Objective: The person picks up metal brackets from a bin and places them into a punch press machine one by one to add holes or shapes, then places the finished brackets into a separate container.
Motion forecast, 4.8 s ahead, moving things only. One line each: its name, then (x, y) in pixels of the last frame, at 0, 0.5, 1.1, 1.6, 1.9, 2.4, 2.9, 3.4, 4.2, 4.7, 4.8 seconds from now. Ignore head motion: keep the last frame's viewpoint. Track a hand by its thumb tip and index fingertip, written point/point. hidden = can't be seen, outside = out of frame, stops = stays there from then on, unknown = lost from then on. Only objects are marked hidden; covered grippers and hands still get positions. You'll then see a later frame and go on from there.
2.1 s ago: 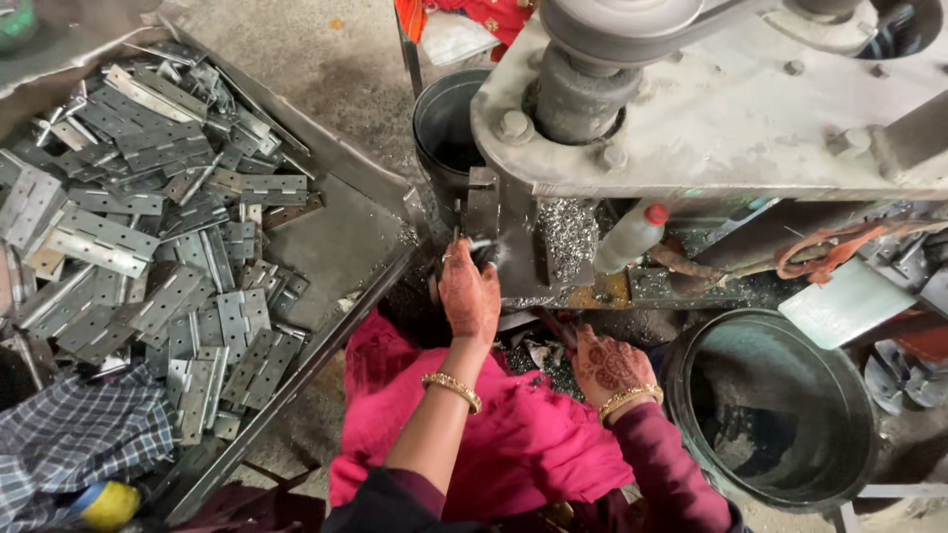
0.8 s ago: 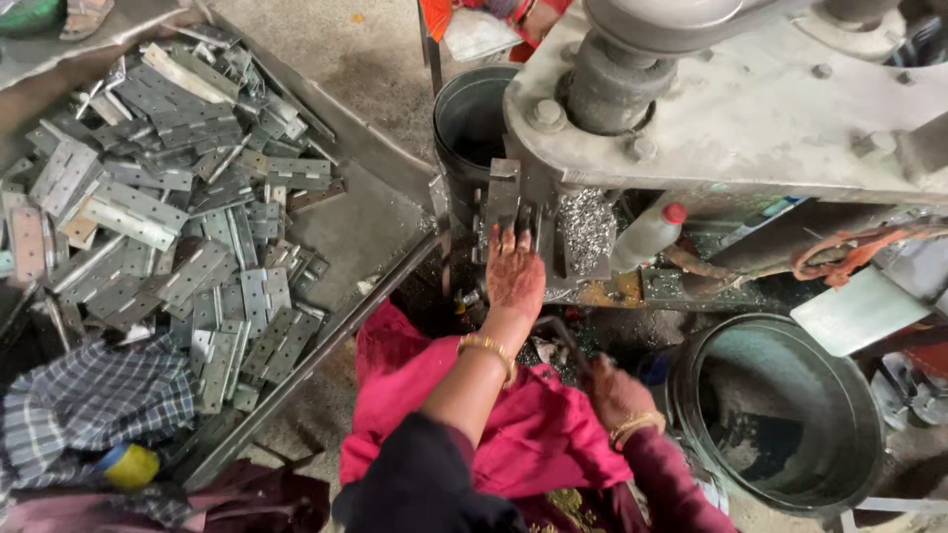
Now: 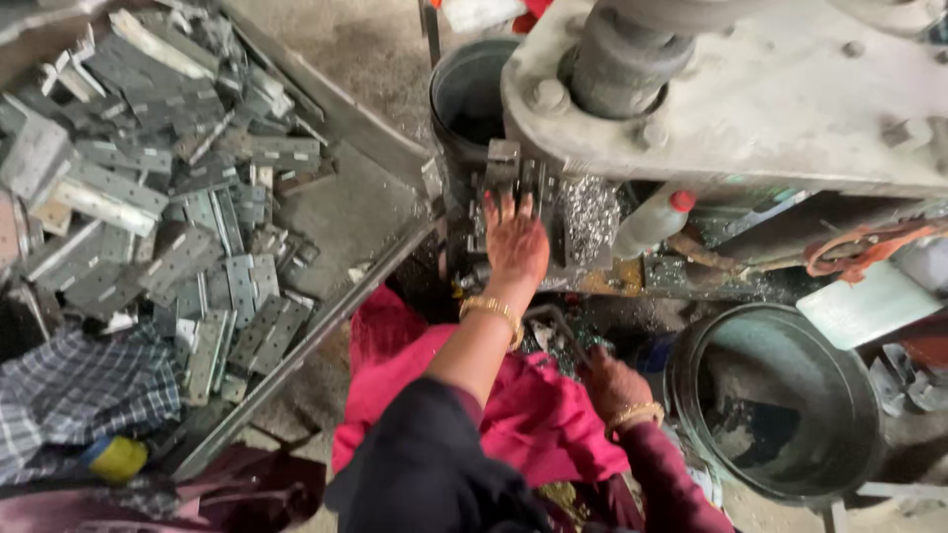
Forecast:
bent metal crank handle: (569, 336) (566, 319) (556, 299) (570, 307) (576, 312) (570, 322) (564, 338) (561, 339) (569, 323) stops
steel hinge with holes: (252, 284) (252, 284) (247, 248) (527, 236) (531, 224) (526, 200) (523, 193) (522, 182) (526, 241) (523, 222) (521, 224)
left hand: (531, 231)/(529, 221) (472, 229)/(465, 202) (287, 252)/(278, 234) (527, 259)/(531, 241) (536, 250)/(530, 233) (530, 239)/(527, 224) (529, 227)/(528, 206) (526, 221)/(524, 202) (532, 265)/(524, 251) (529, 257)/(526, 241) (527, 256)/(523, 239)
right hand: (581, 372)/(593, 365) (600, 374)/(609, 361) (598, 324)/(610, 304) (593, 339)/(606, 314) (597, 347)/(610, 331) (596, 372)/(607, 354) (581, 378)/(592, 362) (574, 383)/(584, 366) (584, 357)/(597, 334) (588, 372)/(598, 356) (587, 365)/(595, 357)

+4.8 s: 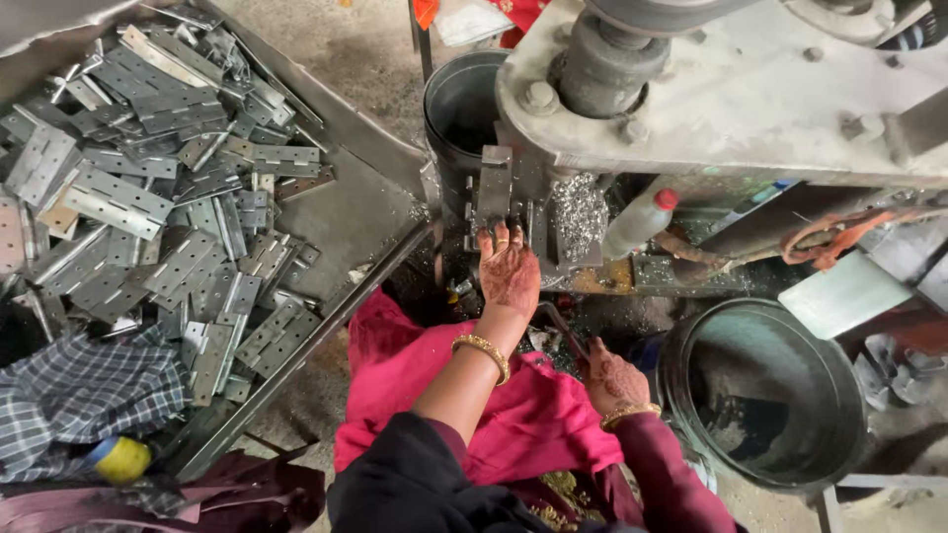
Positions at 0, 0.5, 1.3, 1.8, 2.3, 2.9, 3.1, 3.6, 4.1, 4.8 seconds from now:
bent metal crank handle: (566, 330) (559, 338) (563, 340) (573, 313) (564, 324) (566, 308) (560, 339) (565, 339) (568, 336) (569, 320)
steel hinge with holes: (518, 225) (520, 204) (518, 189) (522, 179) (522, 179) (522, 179) hidden hidden hidden hidden
steel hinge with holes: (277, 339) (277, 339) (277, 339) (266, 311) (505, 233) (521, 221) (516, 210) (527, 204) (524, 195) (539, 257)
left hand: (523, 259)/(520, 243) (527, 241)/(525, 228) (529, 225)/(525, 211) (301, 296)/(289, 293) (504, 242)/(511, 232) (527, 248)/(517, 230) (523, 247)/(515, 223) (527, 235)/(521, 215) (526, 228)/(523, 220) (542, 272)/(546, 257)
right hand: (585, 366)/(592, 358) (573, 371)/(582, 362) (586, 377)/(591, 366) (597, 365)/(603, 354) (579, 358)/(589, 331) (589, 327)/(597, 318) (578, 369)/(585, 362) (579, 371)/(585, 367) (593, 375)/(602, 364) (596, 352)/(599, 337)

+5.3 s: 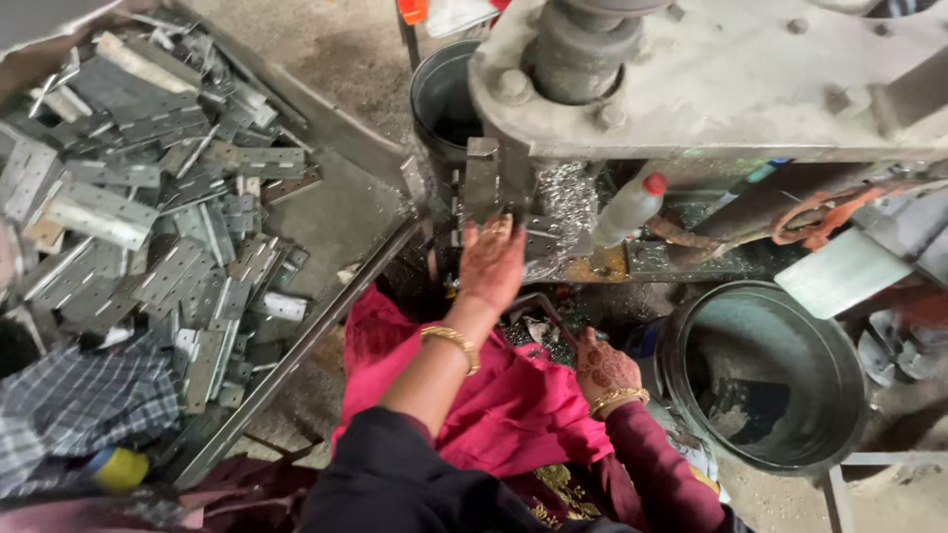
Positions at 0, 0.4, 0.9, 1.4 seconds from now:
steel hinge with holes: (515, 234) (501, 244) (490, 228) (504, 223)
left hand: (518, 244)/(522, 219) (514, 272)/(506, 264) (503, 264)/(498, 248) (511, 252)/(505, 245)
right hand: (584, 350)/(588, 336) (565, 348)/(567, 334) (570, 350)/(573, 332) (583, 355)/(587, 340)

